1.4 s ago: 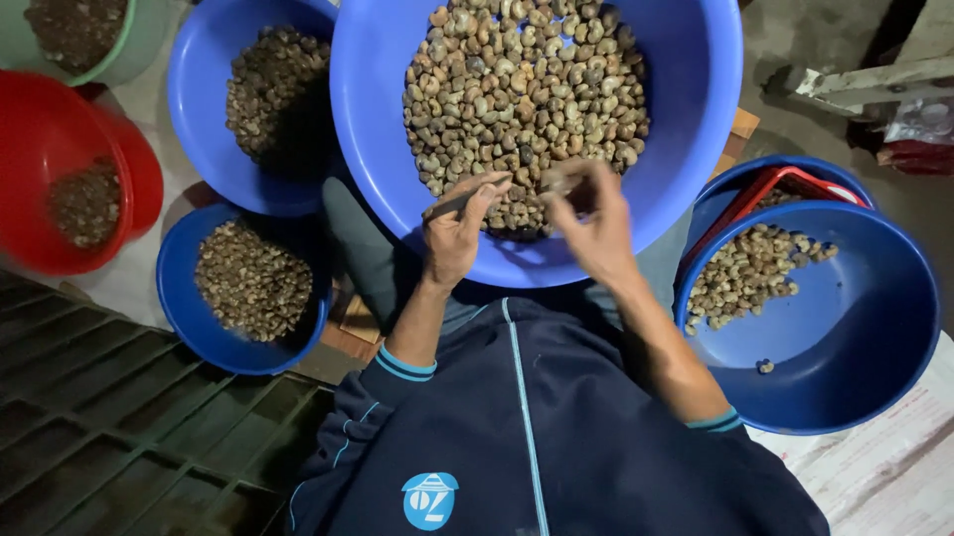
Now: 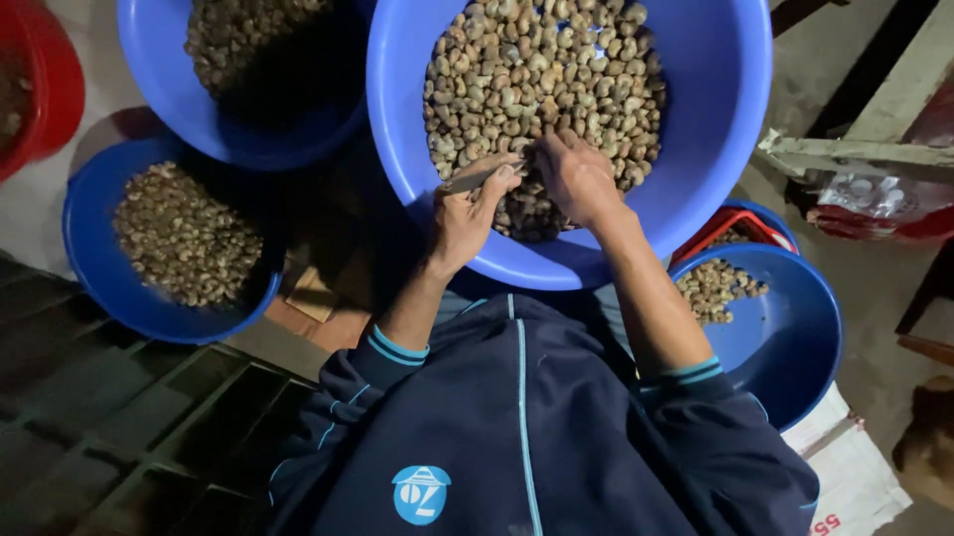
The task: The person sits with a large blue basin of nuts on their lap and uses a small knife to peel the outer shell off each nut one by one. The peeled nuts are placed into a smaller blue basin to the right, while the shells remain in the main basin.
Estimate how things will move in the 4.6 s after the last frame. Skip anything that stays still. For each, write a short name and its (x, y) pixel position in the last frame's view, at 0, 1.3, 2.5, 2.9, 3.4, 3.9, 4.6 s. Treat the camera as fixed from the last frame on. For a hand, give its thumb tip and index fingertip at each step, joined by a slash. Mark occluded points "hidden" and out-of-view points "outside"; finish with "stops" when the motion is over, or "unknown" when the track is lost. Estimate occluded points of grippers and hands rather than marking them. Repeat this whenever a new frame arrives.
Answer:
small metal knife: (471, 180) (503, 198) (499, 198) (498, 200) (502, 201) (504, 207) (510, 210)
cashew nut: hidden (561, 183) (565, 185) (561, 187) (561, 189) (570, 191) (582, 199)
left hand: (504, 170)/(519, 157) (542, 193)/(555, 184) (530, 188)/(556, 181) (543, 200)/(552, 183) (543, 198)/(556, 188) (547, 203)/(559, 190) (553, 200)/(567, 184)
right hand: (542, 158)/(544, 147) (556, 204)/(556, 163) (565, 203)/(557, 170) (556, 207)/(561, 172) (558, 207)/(560, 187) (574, 194)/(560, 173) (581, 203)/(567, 160)

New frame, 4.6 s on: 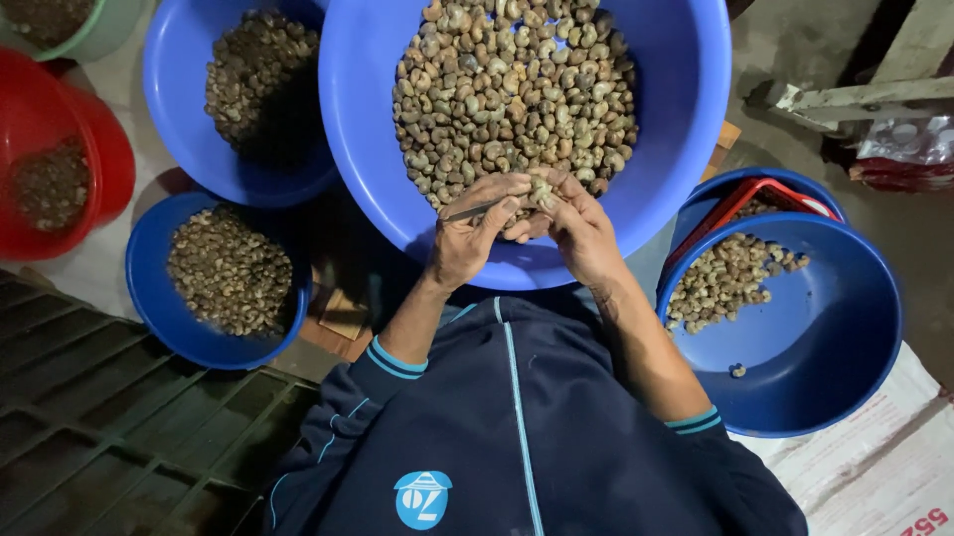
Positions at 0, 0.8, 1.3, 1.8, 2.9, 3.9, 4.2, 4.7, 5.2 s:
small metal knife: (471, 211) (452, 204) (485, 214) (457, 101) (417, 98) (424, 108) (427, 109) stops
left hand: (512, 197)/(524, 180) (487, 198)/(493, 180) (523, 210)/(528, 190) (496, 105)/(502, 82) (444, 98)/(448, 73) (451, 94)/(465, 74) (456, 98)/(473, 80) (460, 103)/(477, 89) (464, 105)/(481, 92)
right hand: (539, 196)/(524, 155) (752, 270)/(788, 267) (797, 232)/(807, 209) (650, 209)/(648, 182) (480, 120)/(478, 91) (499, 93)/(493, 74) (486, 105)/(486, 72) (489, 123)/(491, 87) (489, 120)/(493, 86)

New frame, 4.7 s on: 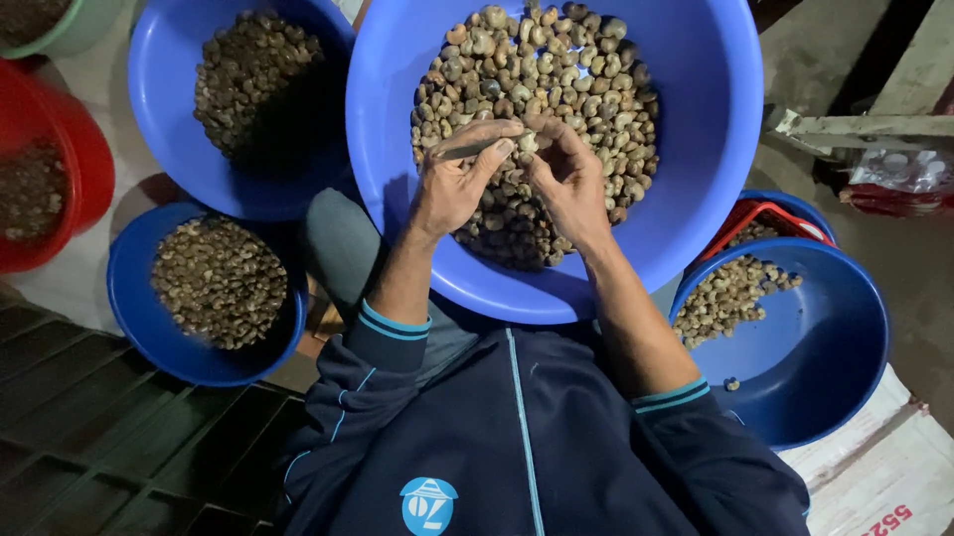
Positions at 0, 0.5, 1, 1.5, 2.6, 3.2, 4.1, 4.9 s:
small metal knife: (473, 147) (475, 150) (480, 153) (480, 152) (480, 157) (450, 130) (442, 130) (476, 149)
cashew nut: (526, 141) (529, 142) (531, 148) (532, 148) (538, 140) (681, 174) hidden hidden
left hand: (504, 142)/(521, 130) (507, 144)/(524, 132) (515, 147)/(531, 132) (514, 147)/(529, 134) (517, 151)/(531, 132) (484, 119)/(493, 102) (473, 128)/(481, 107) (510, 148)/(528, 133)
right hand: (526, 160)/(530, 126) (526, 158)/(532, 125) (529, 157)/(535, 135) (529, 159)/(535, 130) (544, 153)/(529, 123) (674, 180)/(686, 155) (573, 200)/(557, 164) (546, 142)/(533, 135)

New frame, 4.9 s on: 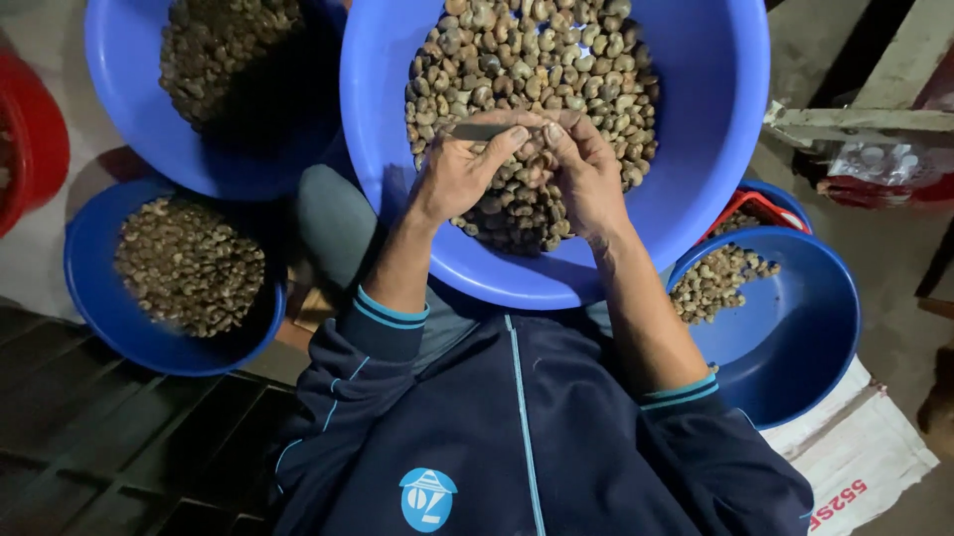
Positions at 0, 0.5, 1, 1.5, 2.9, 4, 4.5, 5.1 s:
small metal knife: (483, 131) (485, 134) (485, 133) (480, 131) (446, 78) (492, 105) (492, 105) (496, 113)
left hand: (520, 132)/(538, 115) (529, 134)/(548, 116) (519, 134)/(539, 122) (513, 136)/(535, 124) (483, 78)/(492, 63) (522, 106)/(537, 91) (527, 108)/(542, 92) (537, 113)/(550, 102)
right hand: (554, 126)/(539, 117) (544, 140)/(552, 102) (555, 145)/(550, 108) (553, 147)/(546, 107) (674, 144)/(678, 108) (557, 109)/(552, 89) (549, 112)/(555, 81) (542, 125)/(554, 86)

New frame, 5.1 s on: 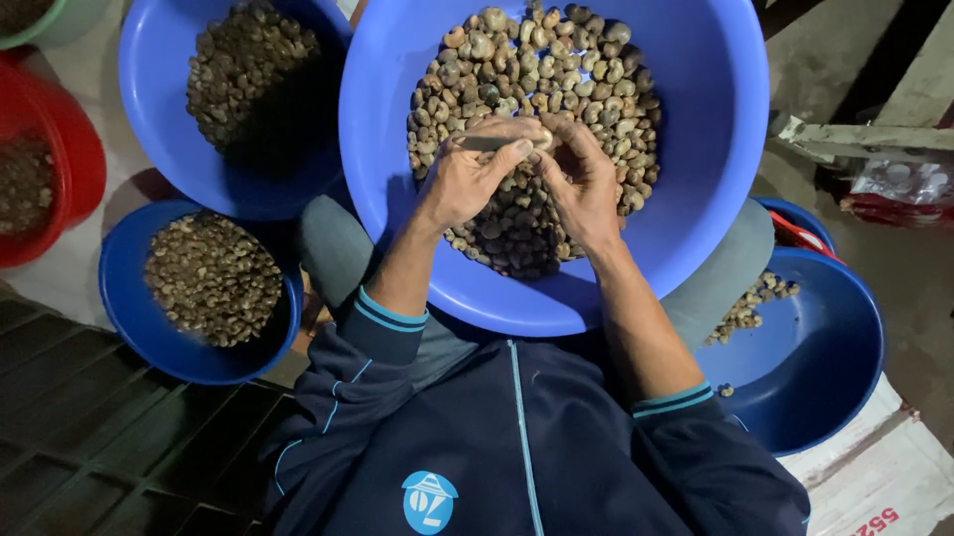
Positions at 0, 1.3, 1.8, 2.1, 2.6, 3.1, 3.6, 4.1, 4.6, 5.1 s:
small metal knife: (489, 143) (488, 141) (488, 145) (490, 146) (491, 143) (484, 136) (463, 121) (460, 118) (462, 119) (474, 127)
cashew nut: (543, 138) (544, 140) (548, 139) (547, 140) (546, 141) (565, 142) (791, 277) hidden hidden hidden
left hand: (529, 142)/(542, 131) (528, 143)/(542, 129) (526, 147)/(542, 131) (531, 144)/(547, 127) (528, 147)/(542, 133) (521, 136)/(530, 128) (492, 130)/(498, 147) (485, 122)/(498, 103) (485, 121)/(491, 101) (505, 136)/(518, 119)
right hand: (536, 153)/(547, 115) (537, 151)/(551, 118) (562, 132)/(535, 136) (562, 132)/(537, 142) (540, 157)/(542, 116) (556, 152)/(557, 118) (778, 276)/(792, 264) (753, 235)/(776, 210) (488, 185)/(484, 160) (536, 139)/(528, 117)

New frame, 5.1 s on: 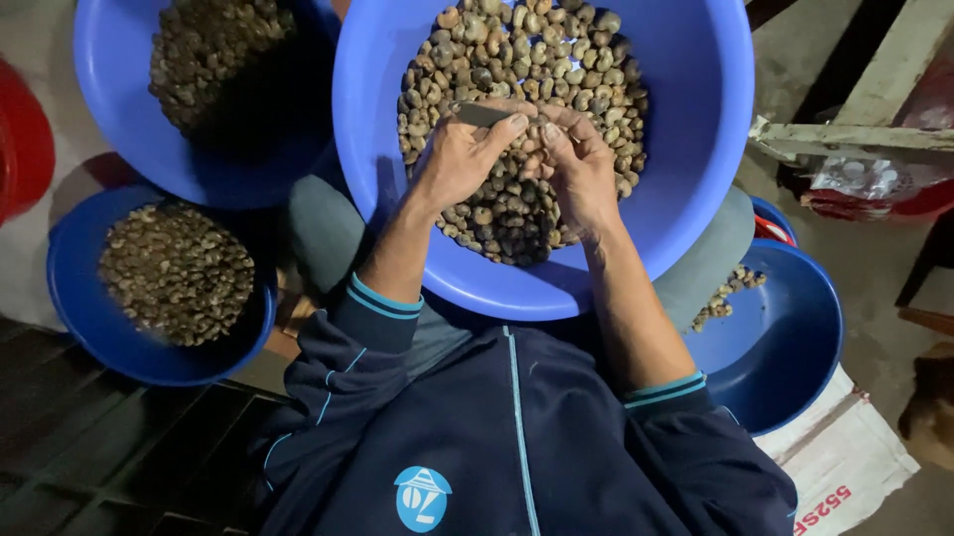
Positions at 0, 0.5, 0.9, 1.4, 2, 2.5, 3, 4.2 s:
small metal knife: (487, 116) (492, 128) (489, 126) (488, 124) (495, 131) (493, 127) (495, 127) (447, 91)
left hand: (519, 126)/(532, 109) (529, 134)/(541, 127) (523, 125)/(539, 118) (521, 121)/(538, 116) (532, 133)/(542, 130) (529, 129)/(544, 117) (532, 137)/(547, 119) (482, 89)/(492, 70)
right hand: (550, 130)/(541, 108) (539, 144)/(545, 111) (541, 151)/(544, 114) (531, 151)/(541, 122) (527, 149)/(542, 108) (549, 141)/(540, 105) (563, 136)/(542, 103) (768, 287)/(790, 274)

